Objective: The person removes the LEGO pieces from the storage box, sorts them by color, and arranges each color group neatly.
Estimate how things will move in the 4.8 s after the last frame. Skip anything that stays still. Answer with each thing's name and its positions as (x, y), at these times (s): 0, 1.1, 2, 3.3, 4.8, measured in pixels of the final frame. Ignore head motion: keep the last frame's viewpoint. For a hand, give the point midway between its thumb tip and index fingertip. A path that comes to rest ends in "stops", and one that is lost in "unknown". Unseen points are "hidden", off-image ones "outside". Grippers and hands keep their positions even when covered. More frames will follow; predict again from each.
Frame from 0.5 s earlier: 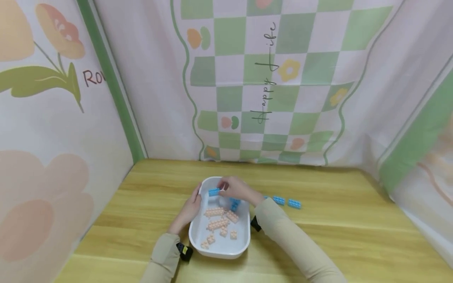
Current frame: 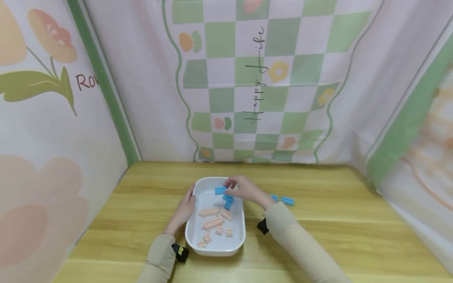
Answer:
blue rectangular LEGO brick: (221, 190) (284, 187) (303, 197) (302, 201) (302, 202)
right hand: (233, 190) (299, 189) (318, 198) (316, 203) (302, 189)

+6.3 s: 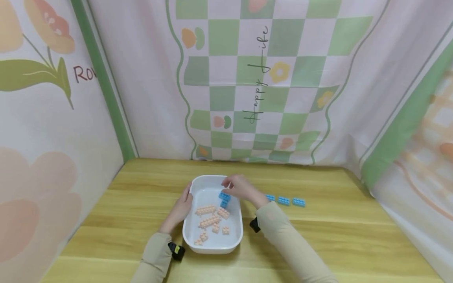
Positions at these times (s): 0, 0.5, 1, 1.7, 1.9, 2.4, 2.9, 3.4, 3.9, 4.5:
blue rectangular LEGO brick: (224, 197) (223, 196) (221, 196) (221, 196) (221, 197) (220, 194) (230, 189) (248, 188) (268, 185) (291, 190)
right hand: (231, 189) (226, 193) (230, 196) (232, 197) (235, 195) (230, 196) (239, 191) (258, 190) (278, 188) (302, 191)

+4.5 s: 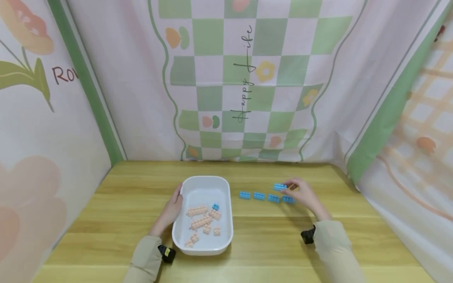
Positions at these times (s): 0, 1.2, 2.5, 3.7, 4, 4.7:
blue rectangular LEGO brick: (280, 187) (304, 199) stops
right hand: (290, 188) (314, 200) (314, 203) (270, 184) (251, 186) (222, 196)

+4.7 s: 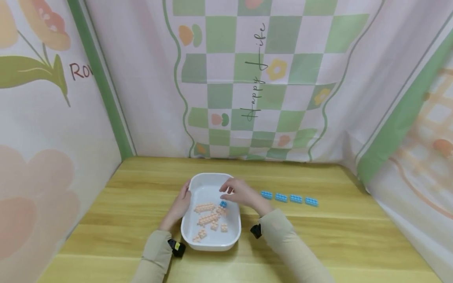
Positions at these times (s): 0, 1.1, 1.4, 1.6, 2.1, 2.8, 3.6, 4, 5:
small square blue LEGO brick: (223, 204) (222, 204) (222, 204) (222, 204) (217, 199) (234, 187) (273, 184) (293, 189) (327, 200)
right hand: (230, 194) (231, 205) (233, 205) (232, 205) (226, 201) (243, 188) (283, 186) (304, 190) (337, 201)

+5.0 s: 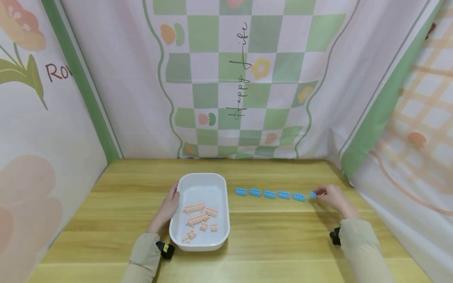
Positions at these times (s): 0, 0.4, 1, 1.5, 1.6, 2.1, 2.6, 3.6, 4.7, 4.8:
right hand: (322, 196) (323, 200) (321, 200) (321, 197) (320, 193) (290, 178) (245, 185) (208, 201) (208, 207) (208, 207)

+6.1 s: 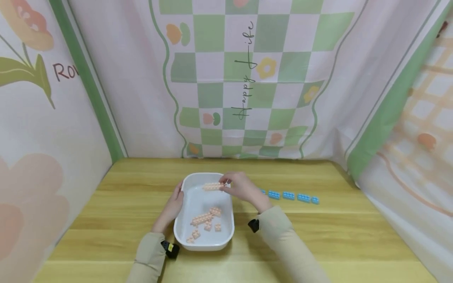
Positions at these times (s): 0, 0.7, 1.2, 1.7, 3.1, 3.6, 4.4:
long peach LEGO brick: (214, 186) (241, 184) (249, 196) (250, 202) (248, 204) stops
right hand: (229, 187) (256, 186) (264, 197) (265, 202) (264, 207) (262, 205) (261, 196)

